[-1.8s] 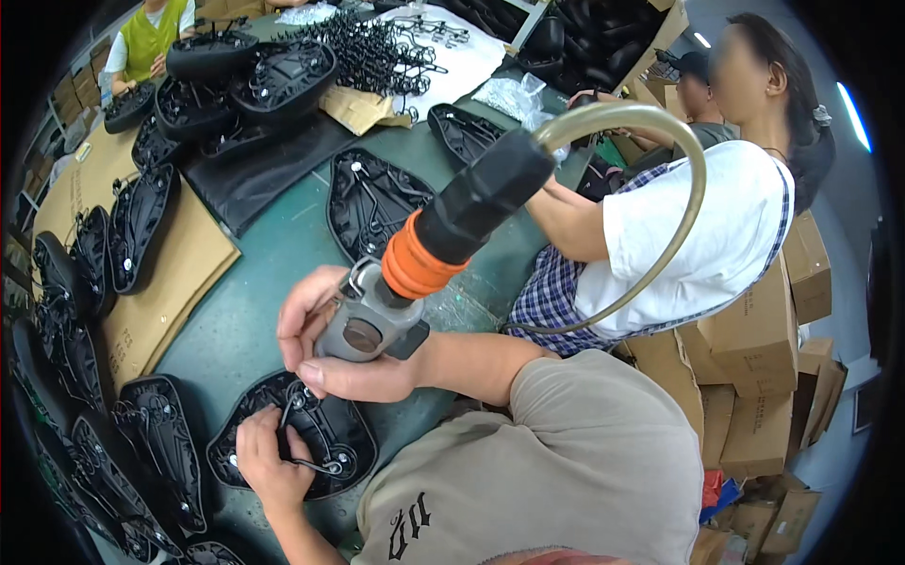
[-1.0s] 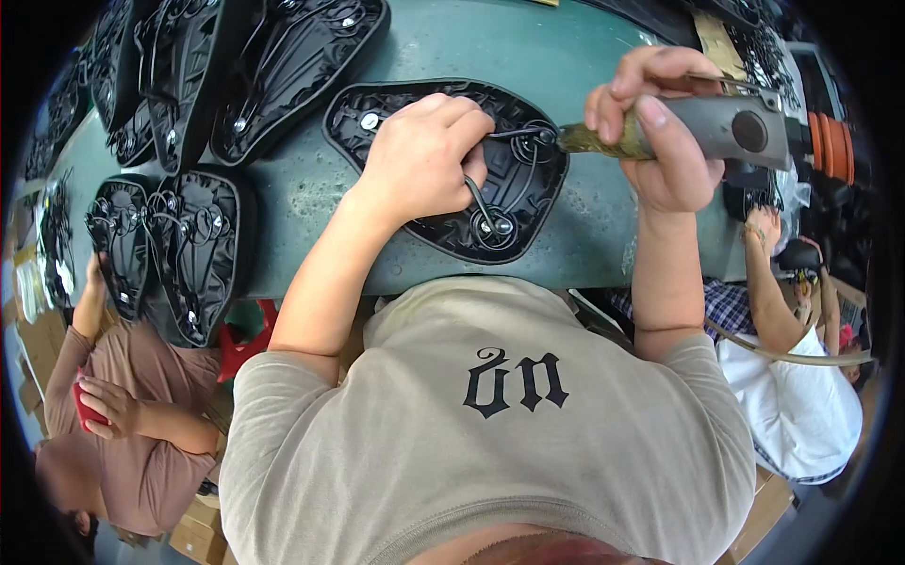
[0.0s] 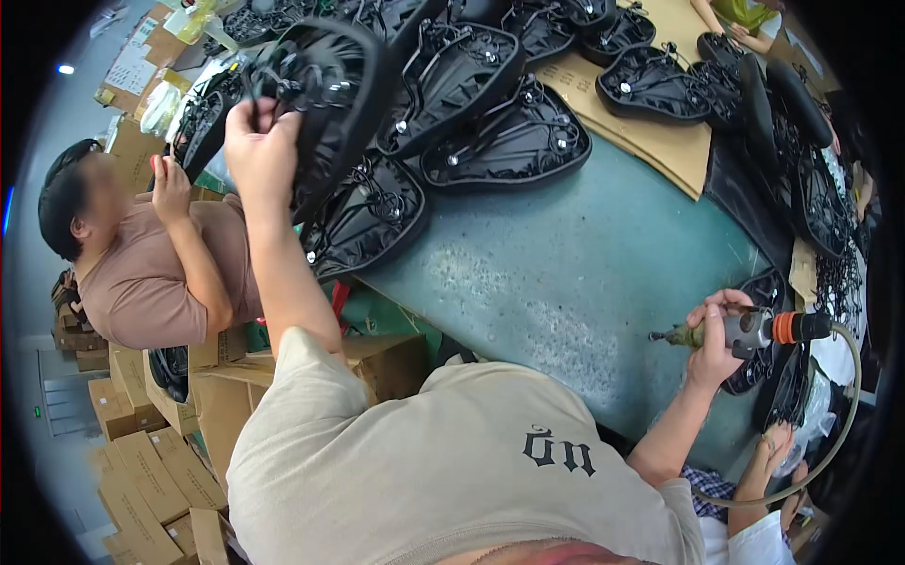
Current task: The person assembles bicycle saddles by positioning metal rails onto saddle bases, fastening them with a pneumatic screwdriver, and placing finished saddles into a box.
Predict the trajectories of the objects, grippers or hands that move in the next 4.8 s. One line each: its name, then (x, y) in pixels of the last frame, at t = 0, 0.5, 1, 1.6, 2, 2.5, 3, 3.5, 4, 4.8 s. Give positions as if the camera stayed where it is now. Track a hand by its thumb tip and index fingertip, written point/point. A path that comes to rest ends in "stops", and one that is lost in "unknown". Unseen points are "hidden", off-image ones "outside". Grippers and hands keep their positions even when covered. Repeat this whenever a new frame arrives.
pneumatic screwdriver with orange collar: (738, 331) (758, 338) (735, 310) (673, 367) (773, 326) (752, 262) (736, 244) (732, 243) (782, 386) (775, 380)
black bicycle saddle with metal rails: (314, 113) (309, 158) (314, 170) stops
black bicycle saddle with metal rails: (756, 339) (756, 339) (756, 339) (613, 321) (583, 335) (589, 337) (587, 334) (576, 335) (609, 300) (594, 294)
left hand: (290, 115)/(277, 107) (299, 151)/(276, 142) (559, 240)/(570, 239) (611, 258)/(605, 240) (593, 276)/(593, 262) (595, 277)/(595, 266) (594, 277)/(595, 267) (578, 266)/(573, 252) (586, 271)/(634, 251) (594, 269)/(613, 259)
right hand: (712, 309)/(728, 294) (732, 324)/(749, 312) (712, 317)/(726, 300) (647, 400)/(656, 359) (742, 293)/(762, 277) (712, 240)/(731, 227) (697, 226)/(703, 221) (698, 241)/(719, 209) (770, 365)/(792, 324) (765, 357)/(791, 309)

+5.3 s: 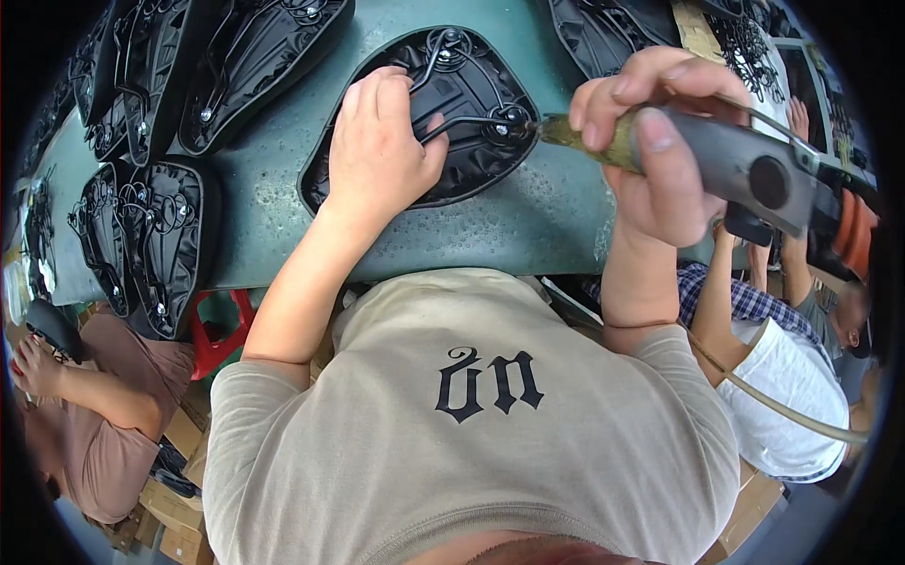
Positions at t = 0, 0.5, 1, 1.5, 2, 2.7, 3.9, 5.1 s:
pneumatic screwdriver with orange collar: (714, 162) (668, 131) (662, 108) (666, 105) (615, 20) (706, 170) (612, 129) (669, 168)
black bicycle saddle with metal rails: (427, 124) (417, 122) (355, 130) (68, 184) (54, 175) (54, 175) hidden hidden
black bicycle saddle with metal rails: (608, 31) (608, 31) (608, 31) (608, 31) (617, 30) (498, 77) (502, 76) (432, 119)
left hand: (433, 124)/(411, 84) (429, 121)/(414, 85) (350, 142)/(309, 136) (61, 173)/(62, 203) (131, 136)/(95, 144) (489, 181)/(456, 96) (499, 181)/(444, 91) (439, 117)/(418, 82)
right hand: (656, 139)/(683, 71) (577, 114)/(611, 75) (625, 84)/(636, 63) (621, 86)/(635, 67) (583, 28)/(593, 26) (607, 114)/(664, 74) (501, 124)/(514, 93) (583, 141)/(612, 104)

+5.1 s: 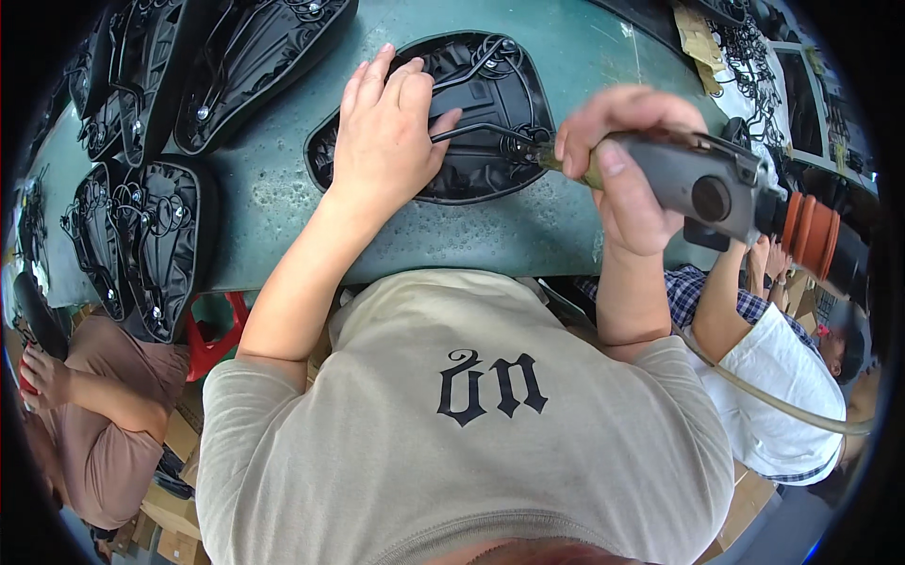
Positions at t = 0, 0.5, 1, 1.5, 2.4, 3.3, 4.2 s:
pneumatic screwdriver with orange collar: (686, 181) (740, 163) (648, 64) (732, 146) (688, 113) (673, 126) (682, 156)
black bicycle saddle with metal rails: (441, 120) (407, 160) (398, 164) (215, 83) (52, 156) hidden hidden
left hand: (445, 117)/(425, 81) (383, 118)/(393, 104) (373, 122)/(398, 97) (154, 113)/(144, 83) unknown
right hand: (603, 150)/(633, 115) (708, 143)/(722, 67) (594, 53)/(584, 9) (706, 117)/(717, 88) (643, 92)/(670, 79) (630, 94)/(656, 80) (640, 118)/(667, 107)

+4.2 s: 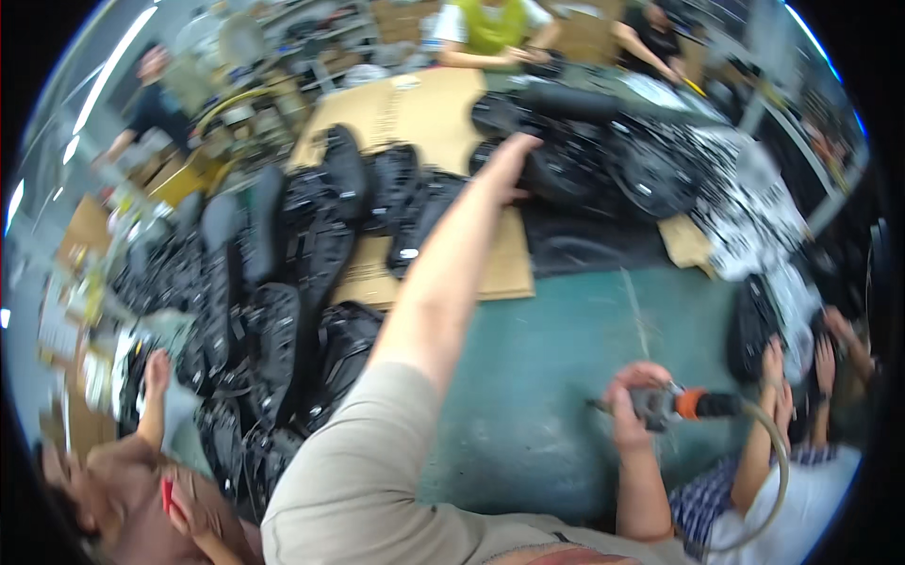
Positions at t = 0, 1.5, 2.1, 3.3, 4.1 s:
pneumatic screwdriver with orange collar: (653, 405) (650, 430) (651, 418) (479, 382) (626, 487)
black bicycle saddle with metal rails: (566, 162) (580, 253) (485, 480) (483, 473) (451, 480)
left hand: (535, 143)/(534, 144) (557, 221)/(564, 229) (452, 441)/(459, 429) (458, 430)/(449, 425) (421, 437)/(393, 405)
right hand: (613, 391)/(634, 371) (614, 416)/(629, 398) (600, 411)/(615, 376) (441, 380)/(446, 371) (625, 473)/(600, 442)

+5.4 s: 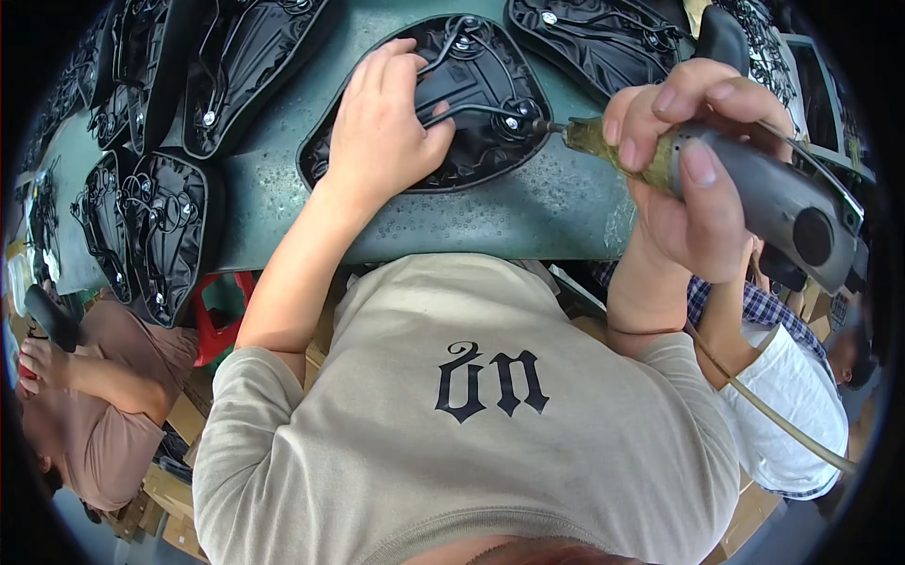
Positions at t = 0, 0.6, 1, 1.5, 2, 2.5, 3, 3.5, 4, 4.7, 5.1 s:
pneumatic screwdriver with orange collar: (749, 195) (665, 138) (711, 161) (677, 142) (693, 157) (633, 132) (702, 136) outside outside (791, 149) (692, 81)
black bicycle saddle with metal rails: (431, 110) (420, 115) (394, 127) hidden (68, 130) hidden hidden hidden hidden hidden hidden
black bicycle saddle with metal rails: outside outside outside outside outside outside (470, 11) (477, 168) (463, 162) (423, 122) (426, 124)
left hand: (435, 106)/(422, 65) (434, 109)/(427, 71) (401, 131)/(366, 113) unknown
right hand: (702, 179)/(724, 84) (596, 123)/(623, 63) (670, 138)/(689, 96) (628, 119)/(646, 94) (640, 125)/(657, 107) (571, 119)/(606, 86) (648, 110)/(673, 87) outside outside (788, 146)/(789, 46) (630, 60)/outside

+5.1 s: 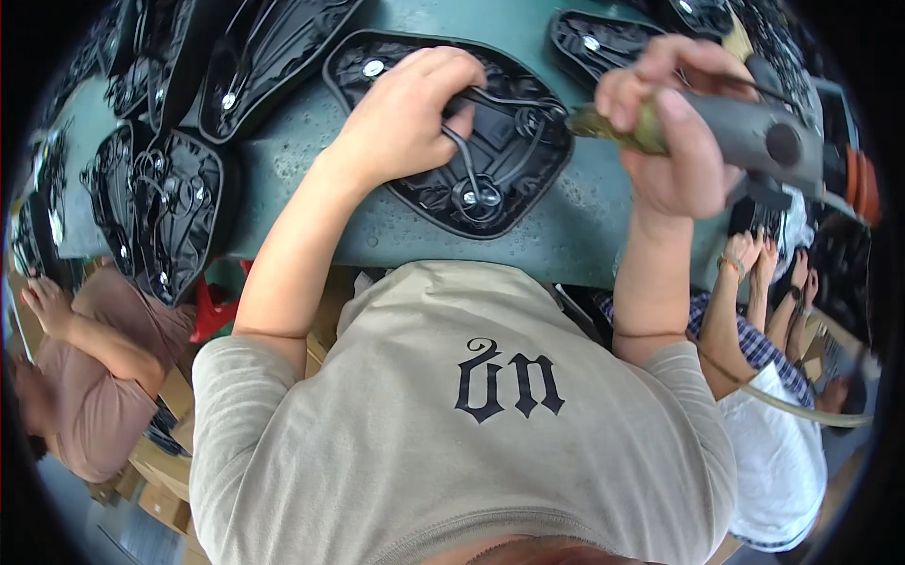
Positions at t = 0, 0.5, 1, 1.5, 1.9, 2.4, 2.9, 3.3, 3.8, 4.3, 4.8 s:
pneumatic screwdriver with orange collar: (735, 138) (799, 241) (678, 213) (648, 170) (721, 112) (629, 47) (605, 127) (760, 247) (620, 155) (632, 129) (760, 303)
black bicycle saddle with metal rails: (455, 130) (442, 135) (416, 125) (405, 128) (338, 203) (258, 421) hidden hidden hidden hidden hidden
black bicycle saddle with metal rails: (605, 49) (605, 49) (605, 49) (605, 49) (605, 49) (605, 49) (586, 97) (568, 97) (516, 85) (518, 106) (462, 127)
left hand: (459, 106)/(470, 84) (457, 108)/(458, 81) (432, 121)/(410, 85) (429, 118)/(413, 93) (337, 177)/(302, 166) (235, 436)/(235, 437) (457, 158)/(443, 85) (529, 175)/(508, 101) (528, 181)/(505, 112) (521, 178)/(504, 101) (435, 155)/(414, 69)
right hand: (678, 106)/(690, 43) (801, 226)/(823, 142) (620, 194)/(650, 100) (568, 151)/(595, 111) (730, 94)/(720, 48) (596, 44)/(602, 36) (568, 147)/(572, 125) (694, 179)/(752, 127) (514, 141)/(548, 101) (538, 109)/(545, 15) (736, 279)/(799, 206)

